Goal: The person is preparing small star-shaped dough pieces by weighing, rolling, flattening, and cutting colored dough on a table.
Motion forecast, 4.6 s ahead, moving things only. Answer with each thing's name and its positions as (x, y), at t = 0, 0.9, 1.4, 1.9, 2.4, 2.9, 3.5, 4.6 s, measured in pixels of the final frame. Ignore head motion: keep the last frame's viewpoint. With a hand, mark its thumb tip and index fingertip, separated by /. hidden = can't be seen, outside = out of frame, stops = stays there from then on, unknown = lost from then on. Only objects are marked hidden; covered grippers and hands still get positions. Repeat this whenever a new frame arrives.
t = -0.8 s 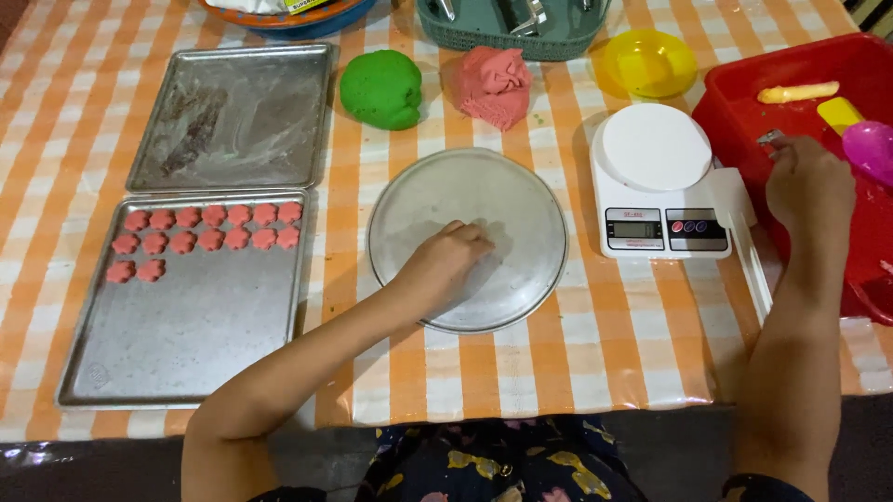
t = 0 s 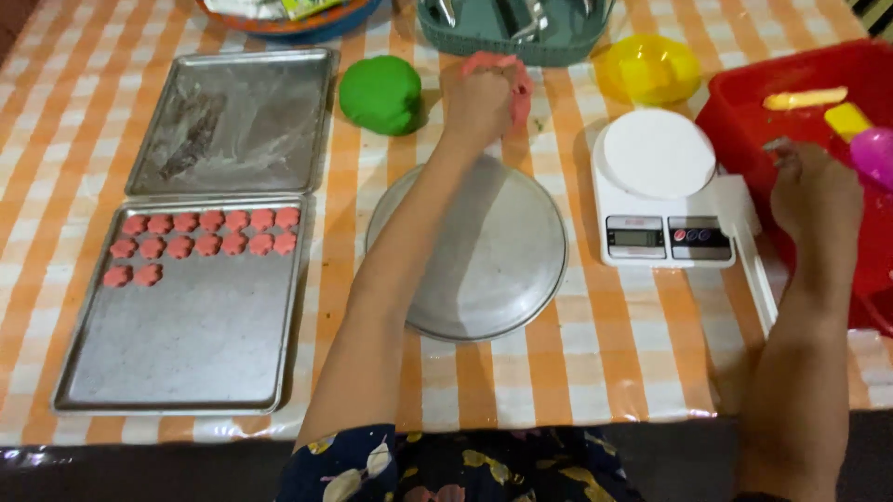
white plastic spatula: (748, 251) (748, 251) (748, 251) (748, 251) (748, 251) (748, 251) (741, 199) (783, 333)
left hand: (492, 105)/(508, 87) (543, 88)/(511, 55) (495, 82)/(516, 58) (533, 122)/(521, 55) (506, 109)/(516, 60) (458, 79)/(467, 65) (474, 133)/(516, 84) (677, 127)/(672, 134)
right hand: (797, 154)/(785, 157) (795, 152)/(786, 158) (796, 156)/(786, 156) (802, 155)/(787, 166) (797, 153)/(782, 156) (763, 329)/(772, 282) (749, 266)/(757, 241) (788, 341)/(798, 319)

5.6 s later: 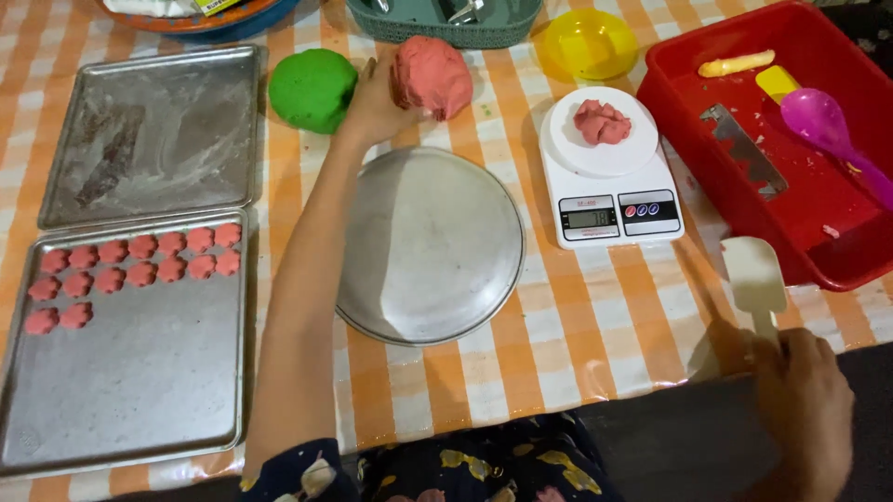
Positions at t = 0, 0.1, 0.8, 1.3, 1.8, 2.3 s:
white plastic spatula: (762, 310) (789, 319) (485, 99) (438, 90) (428, 85) (523, 76)
left hand: (430, 112)/(405, 52) (438, 129)/(403, 60) (427, 104)/(410, 98) (406, 95)/(406, 99) (412, 103)/(410, 116) (439, 82)/(432, 55)
right hand: (767, 348)/(777, 356) (792, 359)/(802, 353) (508, 135)/(511, 126) (449, 128)/(451, 122) (446, 113)/(447, 116) (556, 113)/(539, 114)

